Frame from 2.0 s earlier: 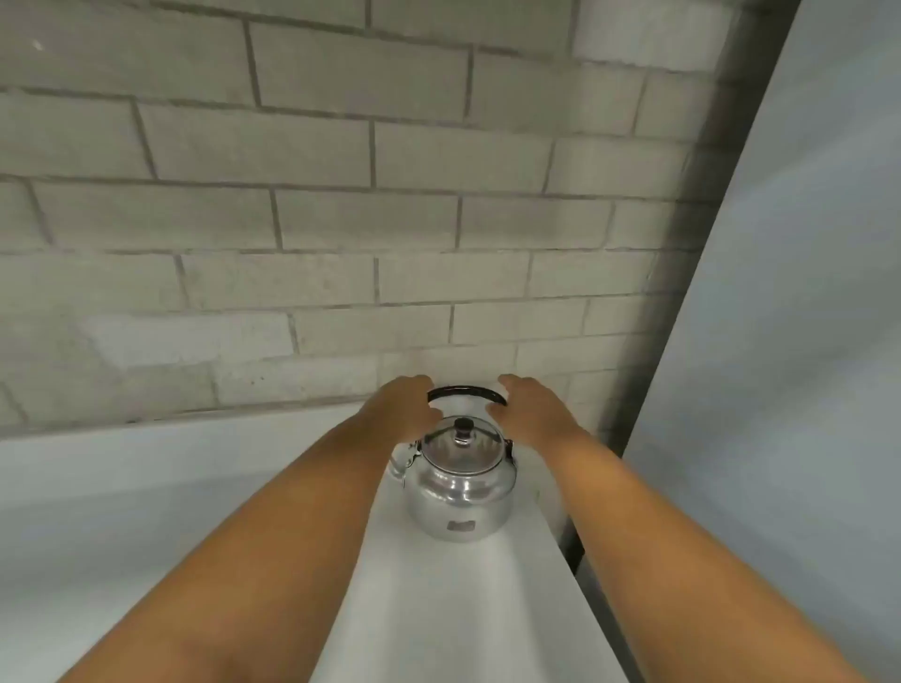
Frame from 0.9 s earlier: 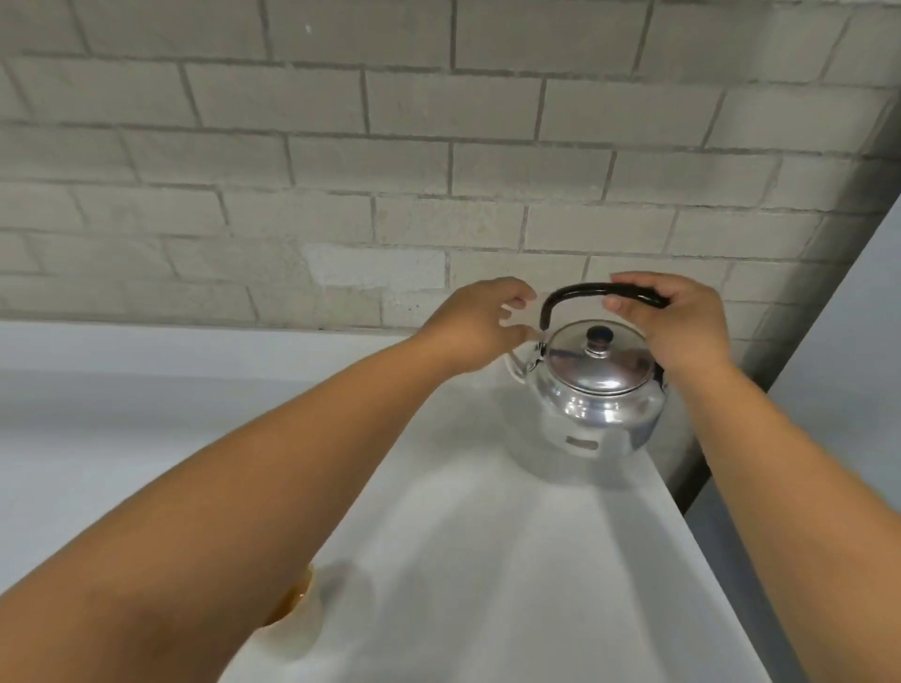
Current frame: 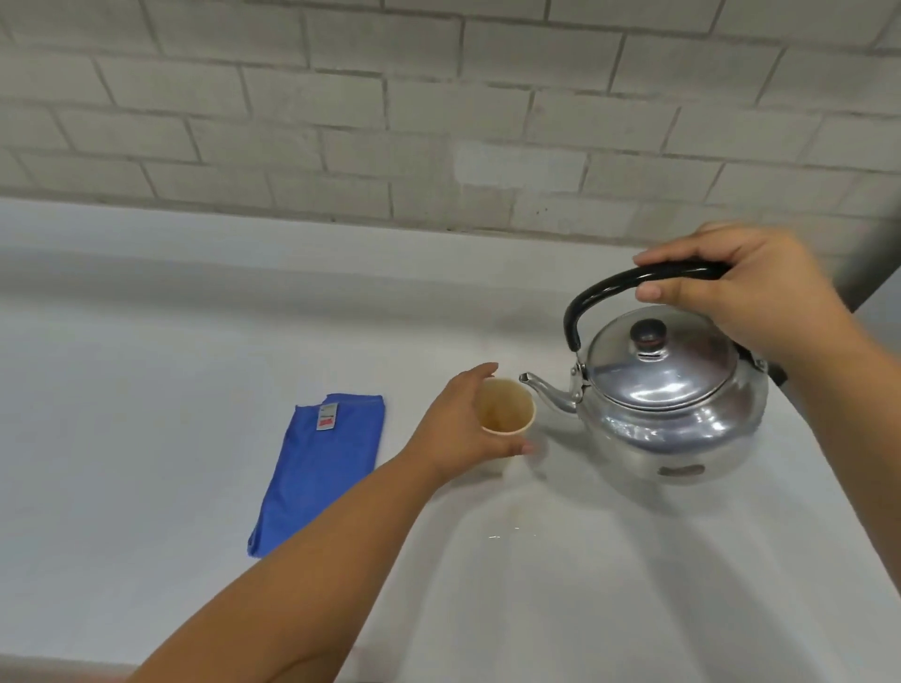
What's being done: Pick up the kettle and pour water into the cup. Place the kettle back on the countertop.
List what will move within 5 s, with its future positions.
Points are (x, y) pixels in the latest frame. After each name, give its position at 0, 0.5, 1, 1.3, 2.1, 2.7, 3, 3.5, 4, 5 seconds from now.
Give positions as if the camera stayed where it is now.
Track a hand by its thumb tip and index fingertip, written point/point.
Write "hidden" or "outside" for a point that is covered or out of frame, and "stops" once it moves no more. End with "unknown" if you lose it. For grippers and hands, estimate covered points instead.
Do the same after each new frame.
silver kettle with black handle: (667, 391) (674, 403) (676, 398) (676, 395) (683, 392) (678, 394) (677, 395) (652, 355) (660, 323) (683, 296)
left hand: (536, 449)/(497, 363) (530, 441)/(498, 369) (532, 442)/(499, 372) (532, 443)/(499, 372) (533, 445)/(499, 371) (534, 446)/(499, 371) (535, 448)/(500, 361) (633, 249)/(634, 244) (685, 230)/(683, 222) (692, 235)/(687, 234)
right hand: (632, 295)/(630, 250) (608, 308)/(605, 265) (594, 304)/(583, 264) (590, 305)/(583, 265) (590, 306)/(579, 263) (588, 308)/(575, 264) (612, 300)/(598, 254) (655, 245)/(658, 208) (740, 230)/(718, 210) (742, 238)/(725, 238)

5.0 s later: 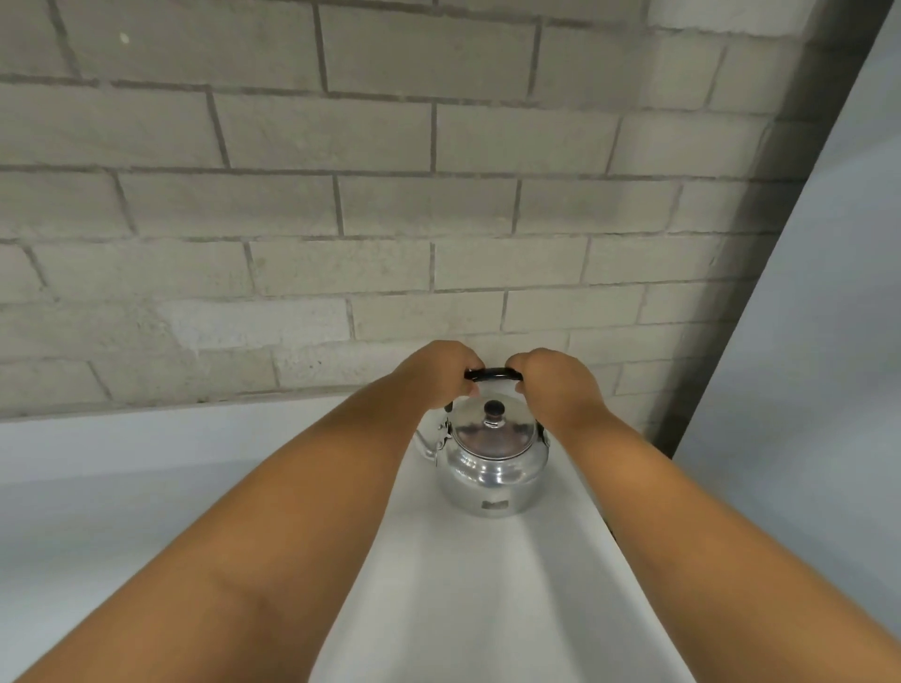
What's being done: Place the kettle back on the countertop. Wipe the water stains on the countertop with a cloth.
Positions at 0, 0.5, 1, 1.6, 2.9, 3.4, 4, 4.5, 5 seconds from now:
left hand: (477, 387)/(476, 381) (475, 382)/(472, 345) (243, 411)/(233, 363) outside outside outside outside outside outside
right hand: (535, 380)/(520, 380) (508, 389)/(504, 346) (245, 413)/(270, 343) outside outside outside outside outside outside

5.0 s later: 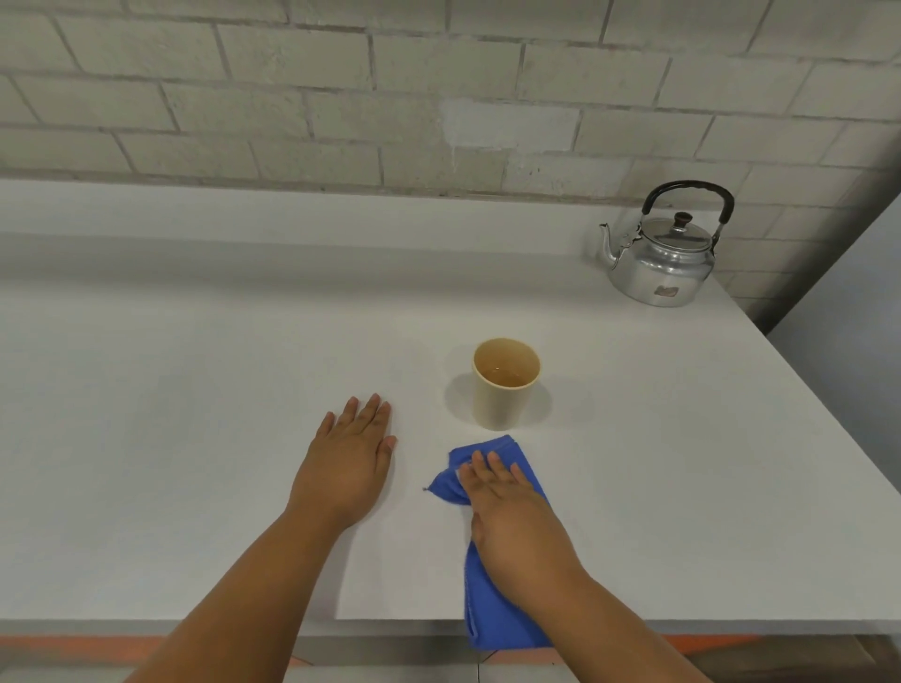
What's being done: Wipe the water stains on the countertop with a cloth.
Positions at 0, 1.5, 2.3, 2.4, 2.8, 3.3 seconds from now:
blue folded cloth: (500, 544) (462, 550) (460, 534) (439, 519) (331, 418) (329, 420)
left hand: (384, 432)/(380, 395) (374, 434)/(382, 405) (422, 655)/(439, 638) (404, 632)/(420, 612) (282, 501)/(295, 491) (283, 511)/(298, 492)
right hand: (479, 499)/(463, 446) (429, 470)/(419, 448) (424, 458)/(441, 458) (420, 435)/(435, 433) (366, 340)/(359, 347) (352, 356)/(351, 344)

